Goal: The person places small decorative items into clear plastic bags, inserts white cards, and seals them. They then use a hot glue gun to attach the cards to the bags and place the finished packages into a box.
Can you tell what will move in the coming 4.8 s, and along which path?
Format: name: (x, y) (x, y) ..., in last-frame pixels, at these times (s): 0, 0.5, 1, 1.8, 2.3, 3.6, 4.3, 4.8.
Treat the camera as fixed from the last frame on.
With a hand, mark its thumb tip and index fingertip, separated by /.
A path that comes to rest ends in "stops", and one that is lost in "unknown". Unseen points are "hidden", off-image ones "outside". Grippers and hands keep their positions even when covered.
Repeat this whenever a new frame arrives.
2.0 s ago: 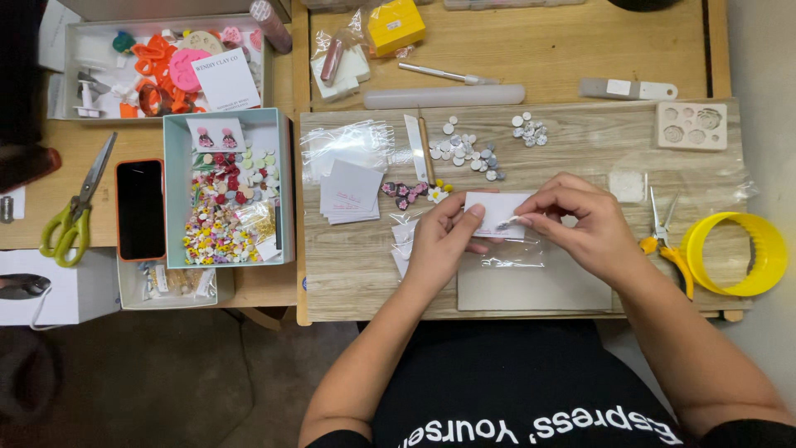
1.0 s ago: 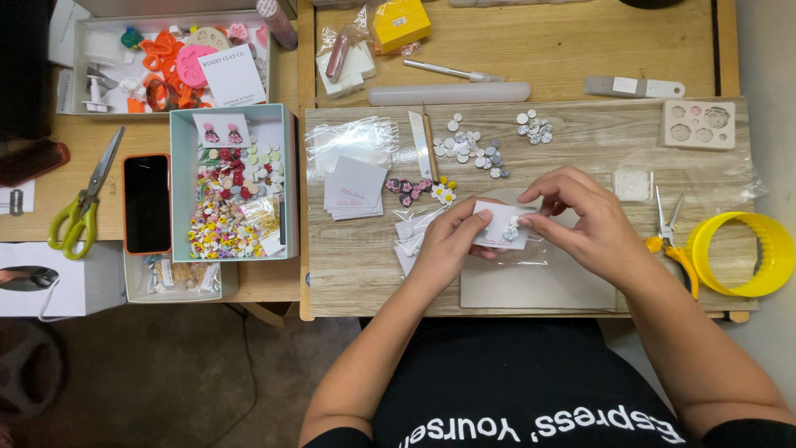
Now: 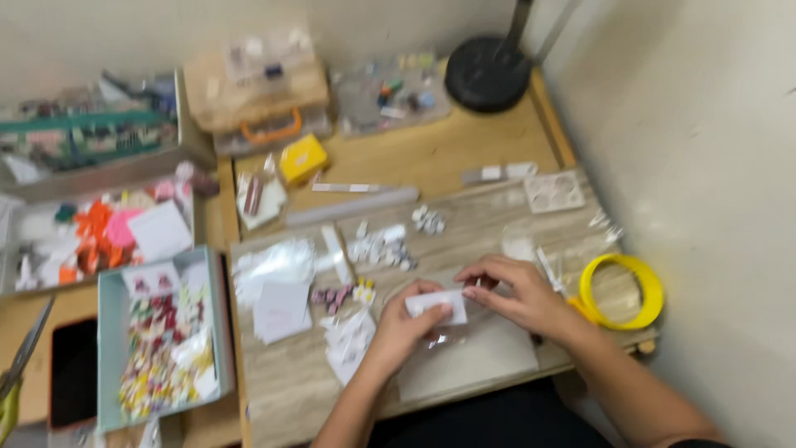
white earring card: (437, 307) (463, 288) (464, 291) (437, 324) (427, 324) (438, 331) (432, 327) (440, 312)
left hand: (449, 306)/(444, 297) (471, 287)/(465, 280) (473, 289)/(468, 284) (447, 321)/(443, 311) (443, 332)/(438, 322) (448, 338)/(439, 326) (442, 330)/(433, 319) (446, 309)/(437, 295)
right hand: (468, 293)/(459, 282) (515, 245)/(523, 244) (520, 247)/(525, 251) (457, 295)/(453, 289) (453, 299)/(450, 298) (453, 326)/(449, 327) (448, 323)/(445, 325) (491, 266)/(491, 261)

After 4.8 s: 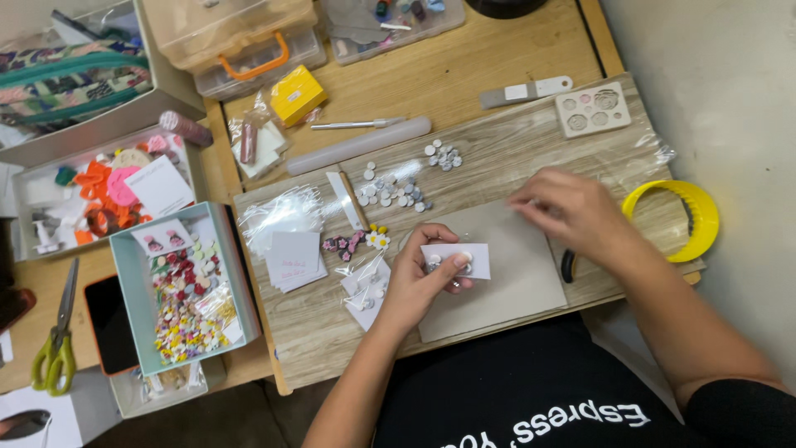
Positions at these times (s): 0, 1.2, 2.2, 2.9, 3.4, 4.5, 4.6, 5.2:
white earring card: (456, 260) (494, 226) (447, 265) (461, 274) (480, 294) (481, 300) (480, 300) (473, 297)
left hand: (462, 257)/(453, 242) (485, 225)/(486, 217) (431, 261)/(443, 251) (438, 277)/(447, 255) (457, 294)/(457, 279) (455, 294)/(451, 280) (455, 293)/(450, 277) (445, 281)/(441, 267)
right hand: (513, 208)/(513, 201) (548, 185)/(553, 182) (457, 252)/(459, 246) (471, 255)/(474, 250) (470, 270)/(470, 266) (460, 284)/(462, 283) (457, 283)/(457, 282) (452, 278)/(448, 277)

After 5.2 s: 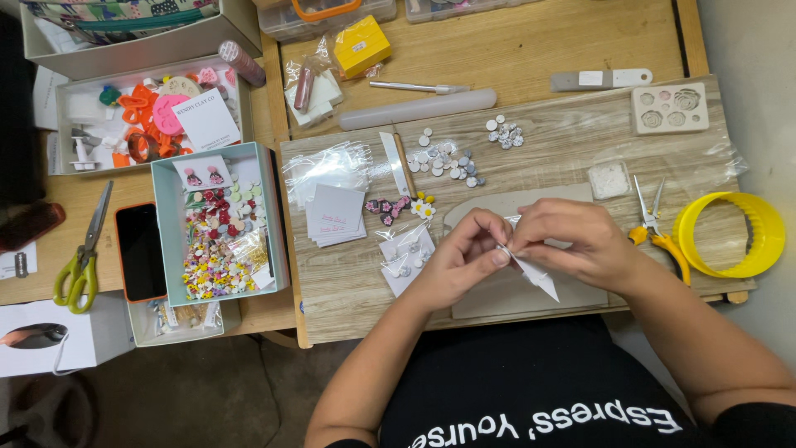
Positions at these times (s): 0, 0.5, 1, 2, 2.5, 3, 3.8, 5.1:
white earring card: (532, 273) (531, 271) (517, 221) (580, 233) (596, 226) (606, 227) (597, 275) (537, 211)
small clear plastic bag: (509, 254) (509, 254) (509, 254) (525, 232) (518, 220) (514, 204) (510, 208) (498, 210)
left hand: (504, 253)/(501, 239) (501, 250)/(497, 239) (490, 227)/(482, 216) (533, 262)/(521, 188) (534, 255)/(522, 175) (529, 243)/(517, 168) (518, 247)/(508, 205) (510, 241)/(495, 197)
right hand: (515, 251)/(510, 249) (510, 249)/(505, 248) (531, 229)/(525, 210) (601, 225)/(563, 220) (615, 219)/(589, 218) (614, 217)/(595, 222) (612, 261)/(597, 265) (549, 225)/(552, 179)

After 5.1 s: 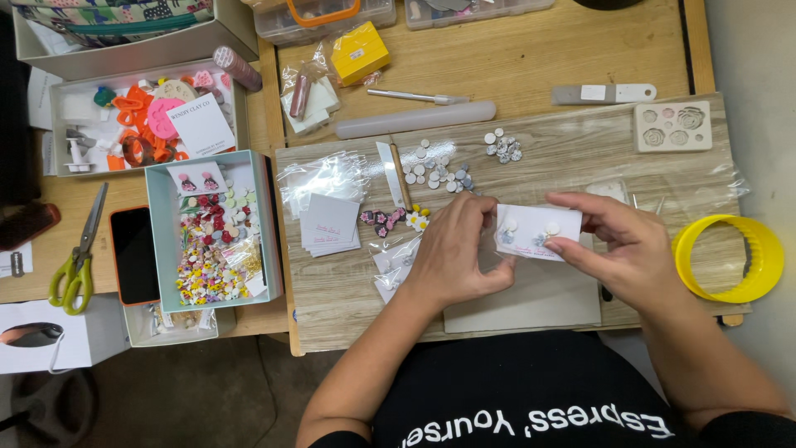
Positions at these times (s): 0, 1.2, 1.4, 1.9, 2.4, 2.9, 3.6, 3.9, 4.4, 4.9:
white earring card: (537, 231) (514, 246) (511, 249) (502, 253) (490, 255) (492, 262) (513, 244) (518, 247) (530, 251) (531, 258)
small clear plastic bag: (495, 239) (499, 246) (502, 249) (502, 253) (491, 253) (492, 259) (513, 242) (518, 245) (530, 250) (531, 256)
left hand: (508, 261)/(495, 215) (510, 272)/(500, 222) (519, 277)/(509, 222) (519, 274)/(511, 228) (512, 269)/(506, 220) (494, 273)/(535, 202) (497, 221)/(505, 205) (494, 222)/(504, 202) (495, 225)/(512, 214) (489, 234)/(507, 239)
right hand: (549, 246)/(554, 199) (543, 242)/(539, 219) (534, 242)/(530, 222) (517, 241)/(513, 233) (520, 246)/(502, 243) (512, 250)/(504, 238) (533, 218)/(532, 206) (530, 216)/(528, 203) (547, 210)/(546, 207) (561, 222)/(549, 232)

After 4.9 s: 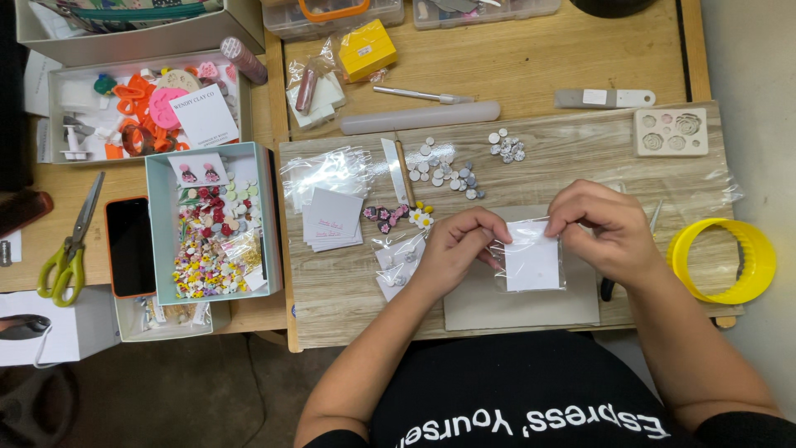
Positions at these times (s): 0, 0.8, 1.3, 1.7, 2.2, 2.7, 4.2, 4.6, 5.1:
white earring card: (531, 256) (523, 245) (525, 256) (520, 265) (508, 246) (495, 243) (496, 221) (488, 210) (487, 208)
small clear plastic bag: (531, 255) (523, 245) (525, 256) (520, 265) (508, 246) (495, 243) (496, 221) (488, 210) (487, 208)
left hand: (490, 233)/(508, 238) (511, 244)/(502, 246) (496, 236)/(512, 226) (483, 251)/(488, 252) (512, 269)/(487, 224) (475, 248)/(459, 212) (469, 235)/(465, 235) (460, 229)/(452, 232) (464, 222)/(459, 221)
right hand: (562, 222)/(550, 231) (526, 231)/(529, 218) (540, 222)/(527, 216) (536, 231)/(521, 226) (516, 243)/(516, 226) (527, 253)/(534, 213) (512, 243)/(522, 198) (504, 237)/(505, 200) (510, 220)/(513, 186)

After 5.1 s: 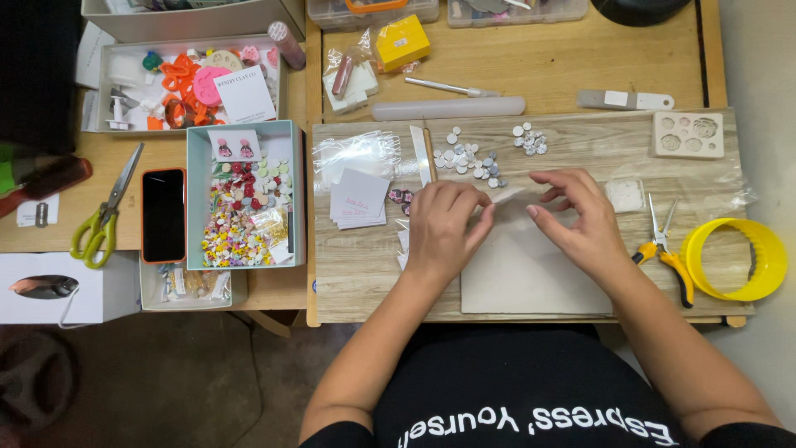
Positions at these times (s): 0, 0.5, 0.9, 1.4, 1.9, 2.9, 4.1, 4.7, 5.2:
white earring card: (511, 195) (514, 207) (509, 211) (471, 232) (423, 269) (426, 269) (312, 242) (190, 269) (107, 393)
small clear plastic bag: (511, 195) (514, 207) (509, 211) (471, 232) (423, 269) (426, 269) (312, 242) (190, 269) (107, 393)
stack of bagged earring cards: (403, 243) (403, 243) (403, 243) (403, 243) (403, 243) (420, 281) (299, 252) (167, 286) (82, 420)
left hand: (489, 207)/(484, 206) (490, 213)/(487, 210) (488, 212)/(486, 208) (450, 217)/(451, 203) (433, 294)/(392, 228) (431, 295)/(409, 238) (319, 265)/(283, 221) (193, 289)/(147, 255) (109, 411)/(67, 400)
right hand: (531, 209)/(536, 176) (531, 213)/(534, 182) (524, 217)/(527, 184) (492, 228)/(487, 195) (445, 269)/(441, 232) (443, 286)/(428, 243) (334, 250)/(310, 203) (213, 269)/(184, 234) (129, 385)/(89, 369)

